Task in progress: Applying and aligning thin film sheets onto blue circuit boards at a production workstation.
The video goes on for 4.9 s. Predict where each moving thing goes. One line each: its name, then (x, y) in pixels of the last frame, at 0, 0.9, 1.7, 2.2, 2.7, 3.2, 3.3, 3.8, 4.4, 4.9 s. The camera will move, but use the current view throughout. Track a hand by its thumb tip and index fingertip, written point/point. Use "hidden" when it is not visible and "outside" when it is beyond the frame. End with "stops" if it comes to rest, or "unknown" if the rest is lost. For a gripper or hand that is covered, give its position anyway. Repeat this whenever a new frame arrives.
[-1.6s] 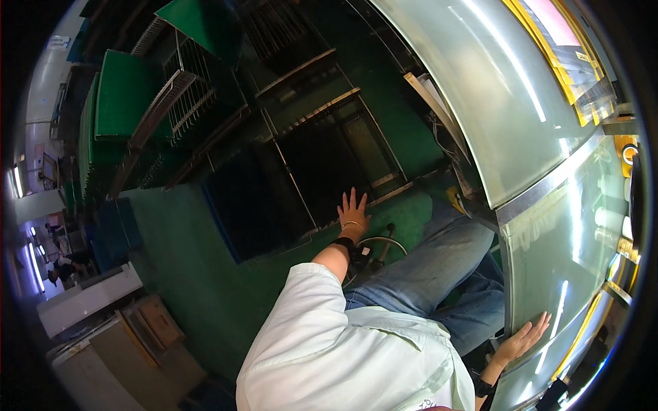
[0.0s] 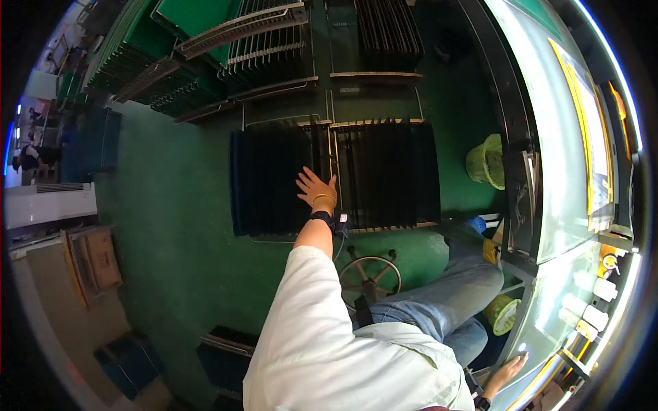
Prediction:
blue circuit board: hidden hidden (554, 407) outside outside stops
clear film with black circuit pattern: hidden hidden (554, 405) outside (487, 407) stops
left hand: (333, 177)/(305, 166) (430, 203)/(414, 183) unknown
right hand: (519, 357)/(527, 353) outside outside outside (444, 405)/(439, 397) (350, 382)/(345, 378) (353, 377)/(347, 372) (345, 392)/(341, 388) outside outside

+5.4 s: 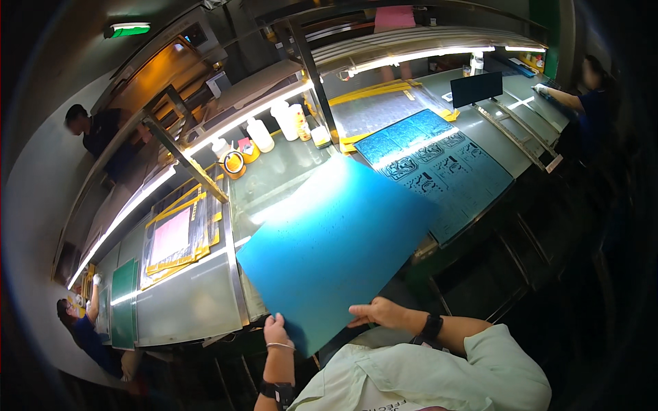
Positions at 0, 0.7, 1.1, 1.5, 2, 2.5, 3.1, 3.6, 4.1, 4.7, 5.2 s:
blue circuit board: (334, 247) (315, 247) stops
clear film with black circuit pattern: (437, 170) (437, 170) (440, 163) (454, 131) (429, 200) (336, 228) (320, 249) (322, 247) (313, 252) (319, 253) (317, 256)
left hand: (277, 310)/(280, 310) (236, 290)/(235, 289) (321, 251)/(317, 235) (443, 241)/(435, 211) (377, 233)/(387, 222) (266, 294)/(268, 292) (254, 324)/(252, 322) (248, 327)/(247, 322) (259, 328)/(253, 324) (263, 333)/(255, 326) (265, 314)/(261, 298)
right hand: (352, 311)/(343, 306) (437, 255)/(439, 236) (484, 180)/(486, 183) (486, 138)/(485, 142) (531, 215)/(530, 213) (442, 254)/(436, 257) (419, 262)/(425, 263) (420, 263)/(426, 262) (429, 260)/(432, 262) (436, 264)/(439, 265) (374, 196)/(370, 180)

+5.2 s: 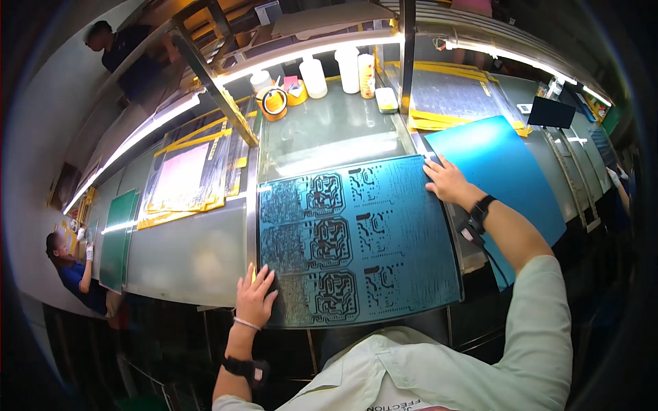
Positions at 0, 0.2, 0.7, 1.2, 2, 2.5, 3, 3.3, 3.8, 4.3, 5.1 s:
blue circuit board: (504, 185) (504, 185) (504, 185) (504, 185) (504, 185) (504, 185) (494, 192) (535, 202) (511, 228) (509, 225) (500, 226)
blue circuit board: (355, 241) (355, 241) (355, 241) (355, 241) (355, 196) (360, 238) stops
clear film with black circuit pattern: hidden hidden hidden hidden hidden hidden hidden hidden (520, 232) (516, 227) (571, 169)
left hand: (274, 294)/(273, 275) (274, 243)/(264, 223) (275, 196)/(262, 185) (273, 214)/(253, 202) (87, 254)/(95, 224) (320, 300)/(309, 263) (328, 295)/(304, 264) (343, 266)/(333, 238) (452, 222)/(483, 232) (459, 223)/(490, 233) (478, 229)/(469, 241)
right hand: (427, 187)/(426, 167) (412, 173)/(414, 156) (419, 174)/(424, 155) (450, 314)/(457, 284) (492, 203)/(488, 194) (448, 176)/(445, 179) (529, 245)/(521, 244) (573, 253)/(571, 246) (525, 297)/(521, 283) (476, 324)/(481, 309) (614, 265)/(612, 261)

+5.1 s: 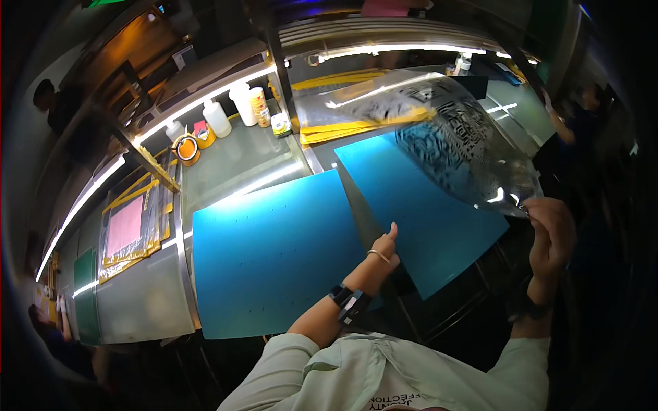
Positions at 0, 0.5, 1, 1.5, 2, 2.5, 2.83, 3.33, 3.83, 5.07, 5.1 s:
blue circuit board: (424, 211) (430, 192) stops
blue circuit board: (278, 254) (278, 254) (278, 254) (278, 254) (278, 254) (278, 254) (278, 254) (278, 254) (278, 254) (287, 264) (288, 264)
clear film with black circuit pattern: (442, 134) (355, 232) (288, 257) (278, 260) (270, 260) (272, 256) (270, 260) (280, 256) (280, 256) (283, 265) (284, 265)
left hand: (392, 219)/(392, 232) (272, 246)/(281, 245) (203, 304)/(201, 306) (207, 319)/(205, 320) (218, 332)/(206, 322) (221, 330)/(204, 320) (217, 337)/(204, 331) (220, 298)/(211, 280) (216, 223)/(203, 214) (228, 347)/(228, 345) (227, 345)/(234, 345)
right hand: (538, 213)/(534, 210) (458, 278)/(458, 264) (389, 300)/(395, 300) (390, 298)/(397, 299) (397, 292)/(401, 294) (400, 293)/(402, 289) (391, 295)/(379, 276) (339, 189)/(338, 173) (338, 184)/(341, 168) (383, 276)/(375, 273) (382, 275)/(374, 272)

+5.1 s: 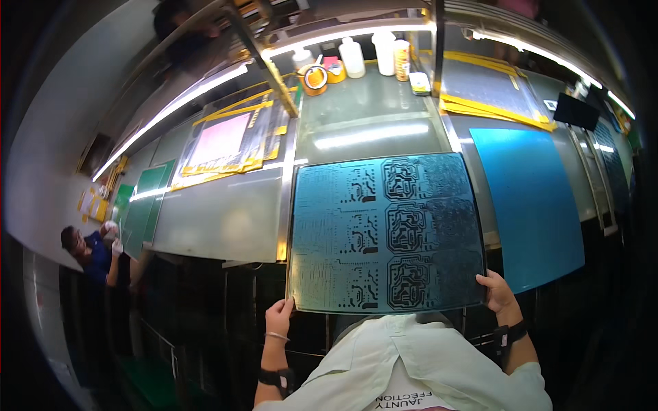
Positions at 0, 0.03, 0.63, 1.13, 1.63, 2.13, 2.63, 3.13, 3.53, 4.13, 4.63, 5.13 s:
blue circuit board: (535, 203) (535, 203) (535, 203) (535, 203) (535, 203) (514, 226) (511, 238) (597, 346) (548, 358) (523, 314) (522, 308) (526, 299)
blue circuit board: (388, 230) (389, 230) (519, 53) outside hidden hidden hidden hidden hidden hidden hidden hidden
clear film with black circuit pattern: (388, 230) (389, 230) (520, 53) outside hidden hidden hidden hidden hidden hidden hidden hidden
left hand: (292, 297)/(292, 294) (291, 294)/(298, 296) (355, 161)/(394, 155) (391, 277)/(394, 275) (385, 284)/(387, 284) (377, 282)/(376, 281) (376, 284)/(374, 282) (374, 276)/(375, 277) (369, 278)/(369, 279) stops
right hand: (479, 274)/(471, 268) (479, 273)/(470, 267) (606, 243)/(605, 215) (566, 18)/(564, 14) (586, 142)/(591, 146) (546, 290)/(543, 296) (528, 293)/(521, 288) unknown

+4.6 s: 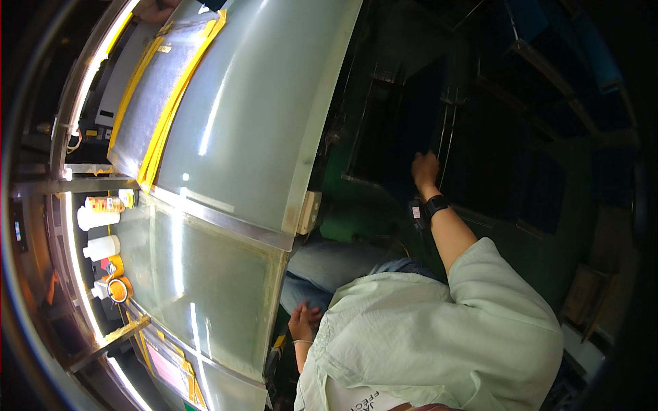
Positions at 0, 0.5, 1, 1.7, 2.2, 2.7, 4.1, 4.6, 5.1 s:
blue circuit board: (416, 128) (412, 114) (400, 123) hidden hidden hidden hidden hidden hidden
right hand: (417, 154)/(423, 155) (410, 143)/(410, 144) (399, 134)/(402, 139) (364, 281)/(346, 249) (351, 278)/(337, 242) (350, 277)/(336, 243) (353, 272)/(339, 239) stops

